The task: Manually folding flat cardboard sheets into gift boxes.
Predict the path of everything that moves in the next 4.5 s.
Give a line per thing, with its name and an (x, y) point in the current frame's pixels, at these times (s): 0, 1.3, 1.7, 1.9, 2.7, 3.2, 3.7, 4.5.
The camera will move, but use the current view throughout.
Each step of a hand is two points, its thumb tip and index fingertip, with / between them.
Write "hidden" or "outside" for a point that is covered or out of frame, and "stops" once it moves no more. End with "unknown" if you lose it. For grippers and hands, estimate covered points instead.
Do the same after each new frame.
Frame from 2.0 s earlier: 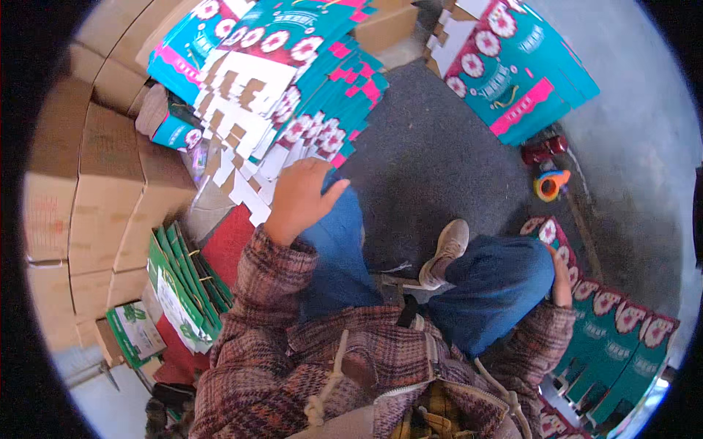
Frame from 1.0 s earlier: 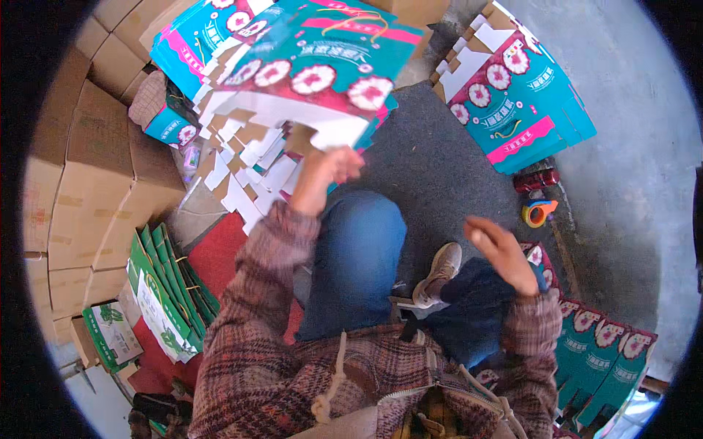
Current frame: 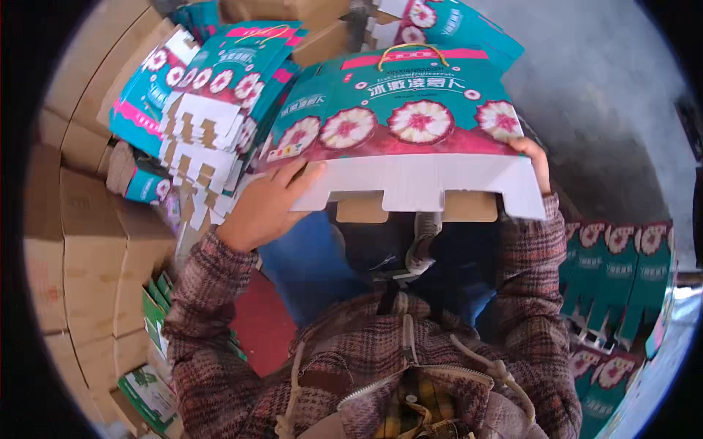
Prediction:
teal and pink cardboard gift box: (401, 115) (447, 168) (461, 181) (456, 181) (464, 185) (449, 187) (452, 179) (443, 174)
left hand: (307, 206)/(319, 162) (382, 210)/(392, 178) (399, 231)/(419, 193) (396, 233)/(415, 195) (408, 251)/(428, 212) (421, 225)/(425, 201) (411, 223)/(416, 199) (381, 224)/(392, 209)
right hand: (515, 137)/(495, 128) (472, 120)/(474, 112) (459, 130)/(464, 120) (456, 132)/(462, 121) (468, 128)/(474, 117) (463, 133)/(461, 123) (466, 131)/(461, 128) (495, 129)/(474, 141)

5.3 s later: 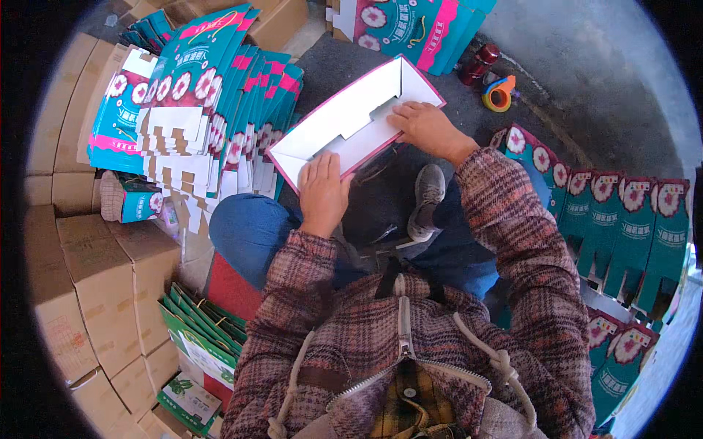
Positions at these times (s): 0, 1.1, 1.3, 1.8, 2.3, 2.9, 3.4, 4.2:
teal and pink cardboard gift box: (357, 123) (359, 109) (368, 116) (365, 144) (369, 144) (374, 149) (376, 147) (386, 139)
left hand: (350, 175)/(334, 150) (270, 153)/(283, 138) (270, 158)/(285, 154) (303, 159)/(303, 154) (333, 161)/(323, 161) (296, 165)/(301, 165) (332, 178)/(327, 165) (334, 160)/(330, 162)
right hand: (401, 138)/(394, 119) (465, 72)/(449, 79) (459, 83)/(445, 85) (415, 111)/(421, 107) (405, 112)/(424, 115) (427, 129)/(434, 91) (436, 102)/(458, 92) (432, 118)/(446, 113)

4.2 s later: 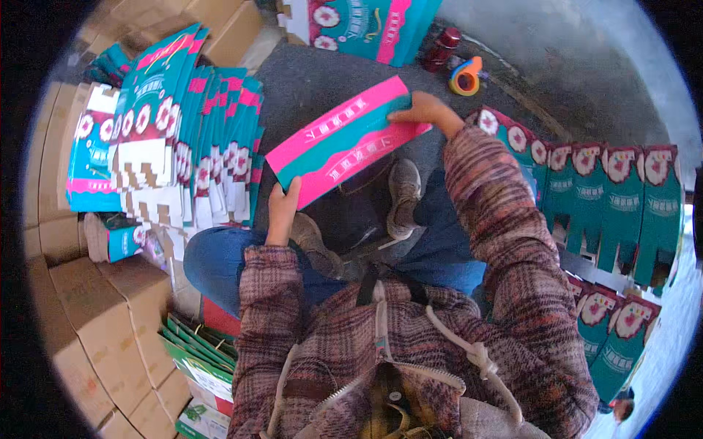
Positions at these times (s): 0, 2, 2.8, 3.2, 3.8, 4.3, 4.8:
teal and pink cardboard gift box: (349, 143) (540, 151) stops
teal and pink cardboard gift box: (148, 110) (148, 110) (139, 122) (128, 125) (134, 126) (323, 140) (350, 92)
right hand: (392, 115)/(408, 107) (455, 141)/(449, 118) (446, 132)/(440, 116) (446, 131)/(440, 117) (453, 140)/(448, 125) (465, 97)/(468, 62) (380, 57)/(383, 62)

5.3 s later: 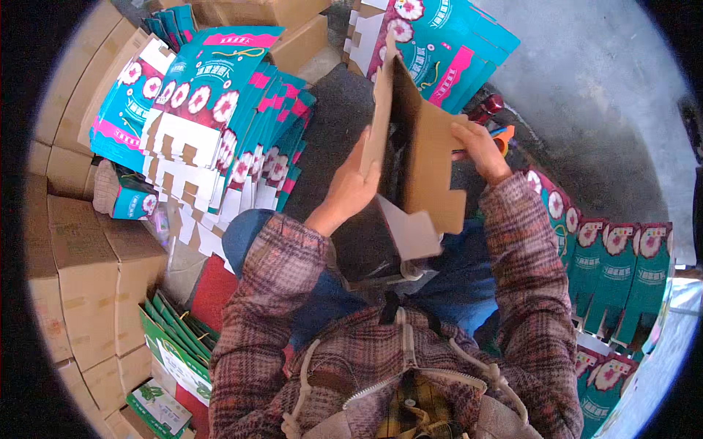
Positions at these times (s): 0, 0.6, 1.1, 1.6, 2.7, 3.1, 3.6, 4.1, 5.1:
teal and pink cardboard gift box: (415, 154) (422, 159) (422, 170) (418, 175) (393, 189) (386, 185) (384, 185) (382, 195) (389, 198)
left hand: (381, 163)/(368, 125) (374, 216)/(384, 175) (372, 233)/(395, 195) (391, 231)/(396, 195) (357, 261)/(364, 243) (348, 223)/(334, 203) (370, 241)/(361, 214) (281, 195)/(300, 198) (306, 198)/(322, 198)
right hand: (456, 121)/(447, 124) (465, 113)/(467, 104) (467, 91)/(468, 93) (438, 122)/(444, 115) (452, 153)/(459, 159) (449, 165)/(452, 158) (420, 210)/(413, 181) (460, 139)/(451, 148) (461, 156)/(441, 165)

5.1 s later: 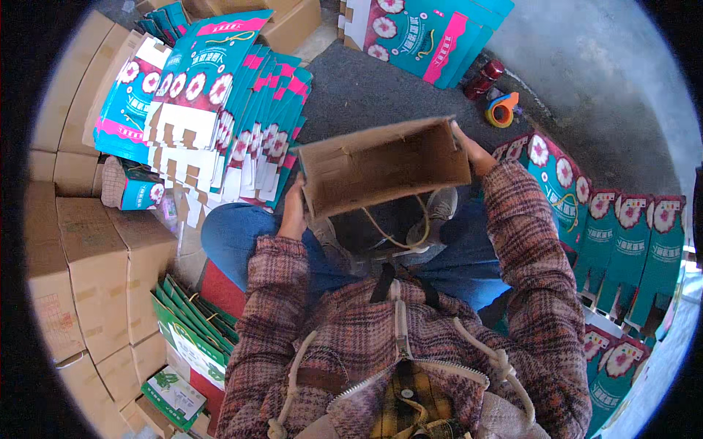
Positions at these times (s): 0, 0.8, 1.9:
left hand: (300, 170)/(317, 171) (331, 171)/(314, 165) (325, 179)/(320, 174)
right hand: (456, 119)/(437, 130) (433, 94)/(433, 107) (435, 165)/(437, 147)

